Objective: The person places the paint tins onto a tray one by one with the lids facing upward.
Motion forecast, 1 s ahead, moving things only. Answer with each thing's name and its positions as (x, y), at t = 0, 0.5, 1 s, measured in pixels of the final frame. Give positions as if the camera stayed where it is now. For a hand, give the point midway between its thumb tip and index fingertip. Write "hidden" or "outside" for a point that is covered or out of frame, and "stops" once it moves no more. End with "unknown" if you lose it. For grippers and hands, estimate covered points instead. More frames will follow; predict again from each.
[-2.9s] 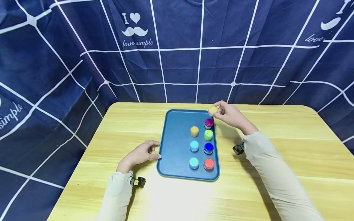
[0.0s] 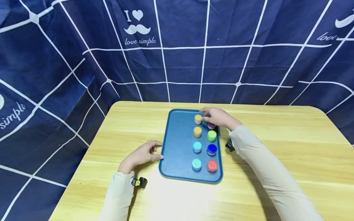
right hand: (207, 116) (223, 114) unknown

